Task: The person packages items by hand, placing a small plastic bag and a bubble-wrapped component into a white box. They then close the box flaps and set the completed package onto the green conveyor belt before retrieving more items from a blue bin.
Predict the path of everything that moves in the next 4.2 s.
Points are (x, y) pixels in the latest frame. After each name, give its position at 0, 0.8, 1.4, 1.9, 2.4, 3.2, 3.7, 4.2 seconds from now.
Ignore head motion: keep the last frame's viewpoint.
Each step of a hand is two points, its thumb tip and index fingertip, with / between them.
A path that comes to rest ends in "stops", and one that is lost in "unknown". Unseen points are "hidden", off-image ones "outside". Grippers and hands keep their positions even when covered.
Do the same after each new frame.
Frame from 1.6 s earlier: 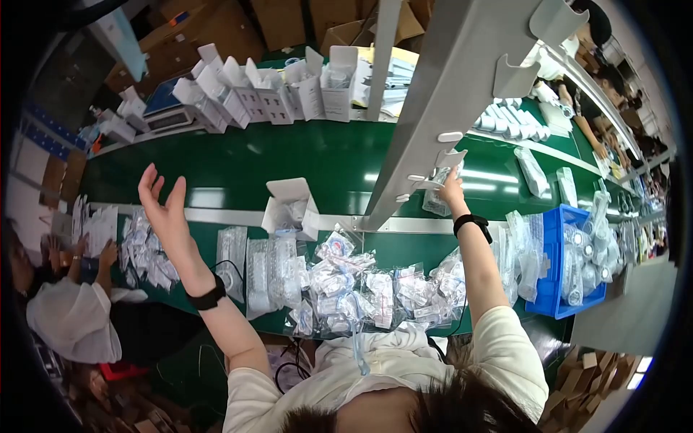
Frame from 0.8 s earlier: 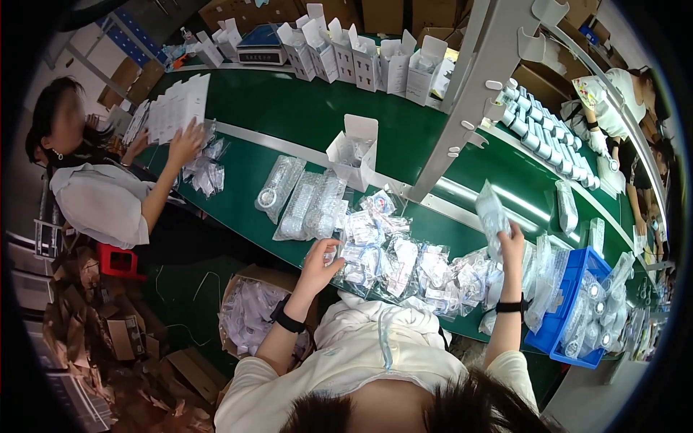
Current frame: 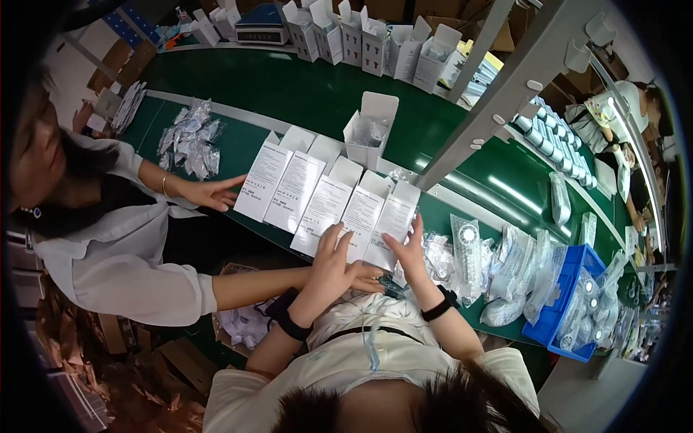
white box: (392, 225) (458, 242) (478, 220) (486, 212) (486, 214) (480, 209) (481, 207) (475, 209)
white box: (362, 216) (380, 226) (380, 226) (380, 226) (380, 226) (380, 226) (380, 226) (376, 233)
bubble-wrapped handheld fan: (467, 258) (463, 241) (499, 213) (460, 213) (460, 212) hidden hidden hidden
small plastic accessory bag: hidden hidden hidden (480, 253) (507, 238) (470, 225) (459, 217) (457, 212)
left hand: (352, 257)/(349, 234) (429, 253)/(426, 202) (450, 252)/(443, 218) (456, 232)/(447, 207) (455, 216)/(451, 211) (452, 206)/(448, 202) (447, 206)/(447, 202) (374, 236)/(380, 208)
right hand: (384, 236)/(415, 215) (466, 267)/(453, 260) (508, 207)/(540, 202) (481, 248)/(488, 237) (518, 245)/(521, 240) (476, 244)/(473, 236) (461, 231)/(459, 224) (448, 232)/(475, 193)

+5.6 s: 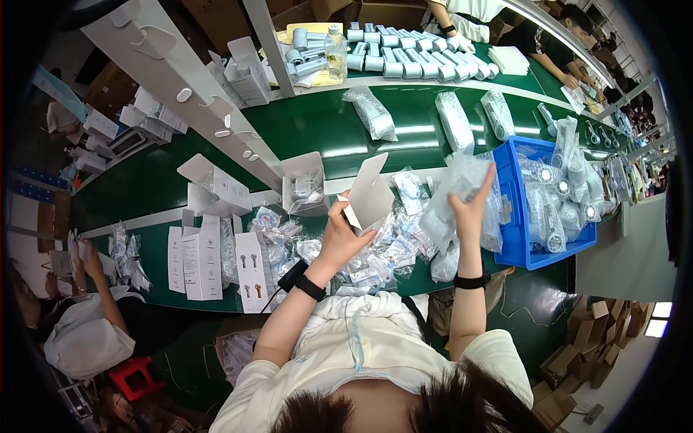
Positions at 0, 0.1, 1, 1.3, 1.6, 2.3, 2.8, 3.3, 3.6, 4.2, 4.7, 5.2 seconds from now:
white box: (366, 200) (370, 203) (341, 237) (341, 230) (327, 236) (318, 235) (397, 200) (386, 152) (369, 152) stops
white box: (252, 271) (252, 271) (252, 271) (252, 271) (252, 271) (252, 271) (252, 271) (268, 271) (263, 262) (293, 250) (304, 241) (292, 254)
bubble-wrapped handheld fan: (453, 200) (459, 194) (343, 238) (346, 235) (335, 237) hidden hidden hidden hidden hidden hidden hidden
bubble-wrapped handheld fan: (370, 113) (370, 113) (368, 118) (366, 179) (351, 193) (351, 193) (351, 193) (351, 193) (345, 185) (342, 202) (311, 233) (285, 262)
small plastic accessory bag: hidden hidden hidden (409, 182) (406, 185) (327, 241) hidden hidden hidden hidden hidden hidden
left hand: (374, 231)/(347, 204) (376, 235)/(351, 207) (344, 267)/(327, 237) (335, 258)/(326, 240) (320, 245)/(313, 245) (317, 234)/(313, 233) (273, 248)/(246, 225) (280, 269)/(247, 242) (283, 276)/(237, 246) (320, 287)/(295, 255) (325, 267)/(292, 254) (306, 274)/(280, 258)
right hand: (447, 194)/(482, 161) (460, 187)/(495, 168) (379, 144)/(381, 122) (376, 211)/(379, 191) (411, 190)/(416, 167) (331, 266)/(322, 247) (404, 225)/(440, 166) (387, 175)/(417, 139) (355, 199)/(353, 179) (348, 208)/(352, 168) (332, 220)/(369, 187) (347, 228)/(345, 216)

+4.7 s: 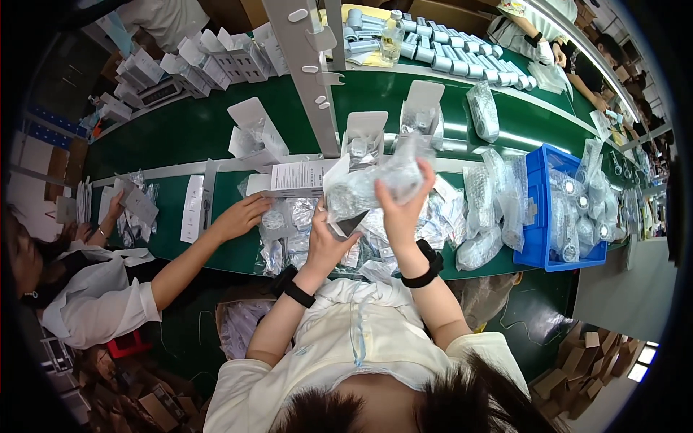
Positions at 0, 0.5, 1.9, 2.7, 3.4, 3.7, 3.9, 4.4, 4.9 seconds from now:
white box: (364, 141) (364, 141) (357, 151) (343, 153) (348, 170) (252, 160) (151, 154) (206, 105) (181, 106)
white box: (421, 117) (421, 117) (421, 117) (385, 137) (387, 167) stops
white box: (343, 204) (330, 214) (438, 139) (434, 123) (406, 116) (406, 118) (408, 106) (486, 167) (341, 27)
bubble-wrapped handheld fan: (377, 182) (331, 216) hidden hidden hidden hidden hidden hidden hidden
small plastic accessory bag: hidden (374, 205) (437, 142) hidden hidden hidden hidden hidden hidden
left hand: (358, 234)/(330, 215) (340, 237)/(317, 217) (354, 192)/(347, 163) (343, 191)/(336, 182) (360, 207)/(333, 164) (309, 227)/(238, 180) (192, 193)/(127, 187) (217, 110)/(200, 103) (247, 146)/(242, 143)
right hand: (380, 184)/(421, 157) (378, 203)/(379, 191) (424, 163)/(465, 132) (385, 174)/(380, 165) (404, 120)/(430, 96) (400, 112)/(413, 93) (413, 111)/(426, 92) (496, 195)/(538, 186) (373, 53)/(379, 42)

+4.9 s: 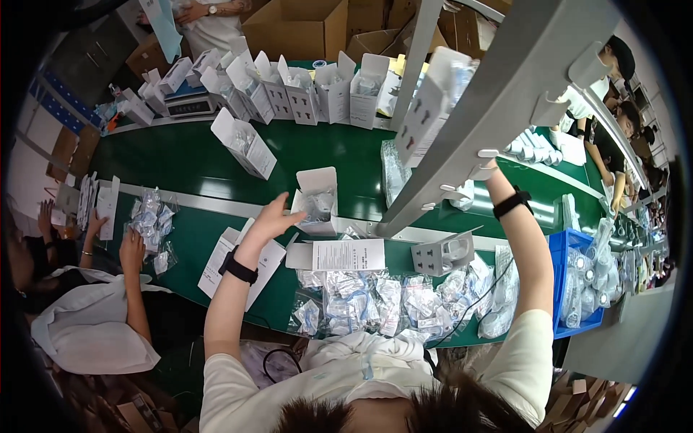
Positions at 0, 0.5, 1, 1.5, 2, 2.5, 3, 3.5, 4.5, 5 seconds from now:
white box: (315, 204) (279, 148) (263, 149) (290, 155) stops
white box: (444, 254) (444, 254) (444, 254) (518, 192) (526, 187) stops
white box: (433, 106) (327, 145) (323, 151) stops
white box: (342, 255) (342, 255) (342, 255) (367, 256) (355, 258) (444, 281) (470, 254) (470, 250) (473, 264) (486, 267)
white box: (260, 268) (260, 268) (260, 268) (260, 268) (260, 268) (260, 268) (260, 268) (260, 268) (260, 268) (342, 267)
bubble-wrapped handheld fan: hidden hidden hidden hidden (498, 268) (498, 268) (497, 265) (529, 254) (451, 267) (458, 266)
left hand: (297, 205)/(287, 197) (269, 160)/(271, 162) (269, 180)/(258, 169) (362, 267)/(357, 248) (349, 270)/(363, 241) (433, 300)/(412, 266) (450, 279)/(457, 248) (458, 277)/(450, 254) (444, 267)/(441, 263) (342, 246)/(322, 225)
right hand: (447, 134)/(453, 123) (339, 164)/(337, 150) (471, 220)/(466, 175) (492, 202)/(508, 184) (451, 220)/(468, 199) (451, 328)/(461, 287) (499, 263)/(514, 247) (534, 256)/(561, 247) (507, 270)/(520, 257) (452, 285)/(468, 247)

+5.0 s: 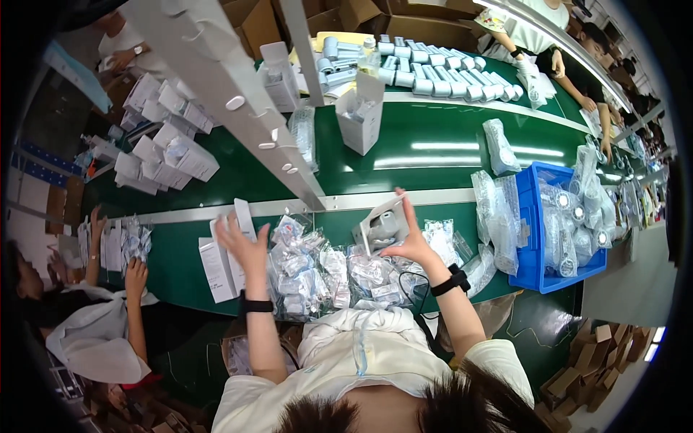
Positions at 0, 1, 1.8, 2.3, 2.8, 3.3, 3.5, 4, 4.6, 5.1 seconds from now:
white box: (383, 226) (339, 145) stops
white box: (240, 249) (407, 251) (395, 218) (380, 213) (384, 217) (377, 222) (376, 213) (382, 184) (405, 128) (405, 128)
white box: (217, 270) (217, 270) (217, 270) (217, 270) (217, 270) (217, 270) (217, 270) (217, 270) (340, 250) (400, 212)
bubble-wrapped handheld fan: hidden (513, 235) (522, 240) (422, 212) (393, 220) (379, 222) hidden hidden hidden hidden
small plastic accessory bag: hidden hidden hidden hidden (441, 232) (425, 215) (372, 230) (381, 190) hidden hidden
left hand: (265, 231)/(239, 215) (410, 269)/(395, 210) (403, 245)/(388, 213) (393, 246)/(368, 224) (387, 243)/(372, 218) (365, 220)/(358, 219) (363, 217)/(356, 216) (225, 252)/(192, 240) (343, 278)/(306, 233) (395, 244)/(387, 202)
right hand: (376, 251)/(386, 206) (428, 250)/(430, 216) (547, 227)/(549, 221) (421, 207)/(431, 186) (442, 220)/(444, 210) (445, 225)/(448, 223) (388, 246)/(384, 237) (371, 210)/(393, 166) (381, 239)/(389, 201) (475, 192)/(485, 177)

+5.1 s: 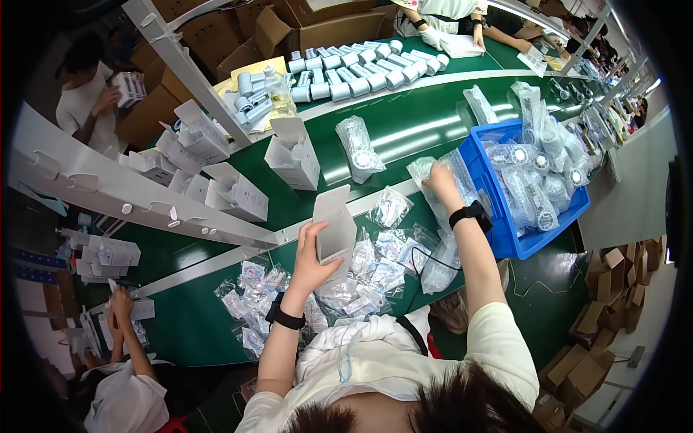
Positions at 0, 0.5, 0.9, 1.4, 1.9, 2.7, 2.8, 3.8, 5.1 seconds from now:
white box: (334, 229) (323, 229) (310, 245) (306, 245) (302, 257) (329, 115) (326, 119) (300, 138) (300, 138)
bubble-wrapped handheld fan: (433, 189) (376, 191) (315, 250) (311, 250) hidden hidden hidden hidden hidden
bubble-wrapped handheld fan: (462, 182) (462, 182) (462, 182) (462, 182) (462, 182) (462, 182) (462, 182) (462, 182) (451, 212)
small plastic accessory bag: (390, 207) (382, 208) (376, 208) (333, 253) (316, 246) hidden hidden hidden hidden
pile of small plastic bags: (341, 284) (341, 284) (341, 284) (341, 284) (341, 284) (341, 284) (341, 284) (317, 300) (353, 277)
left hand: (341, 262)/(317, 225) (342, 256)/(308, 238) (332, 264)/(296, 254) (315, 269)/(297, 252) (296, 259)/(292, 255) (296, 319)/(288, 309) (294, 320)/(287, 309) (299, 308)/(268, 288) (335, 319)/(318, 296)
right hand: (421, 177)/(426, 159) (394, 184)/(414, 152) (373, 203)/(376, 183) (353, 241)/(343, 236) (327, 271)/(307, 246) (328, 112)/(361, 93) (337, 114)/(369, 94) (370, 272)/(380, 247) (443, 215)/(444, 186)

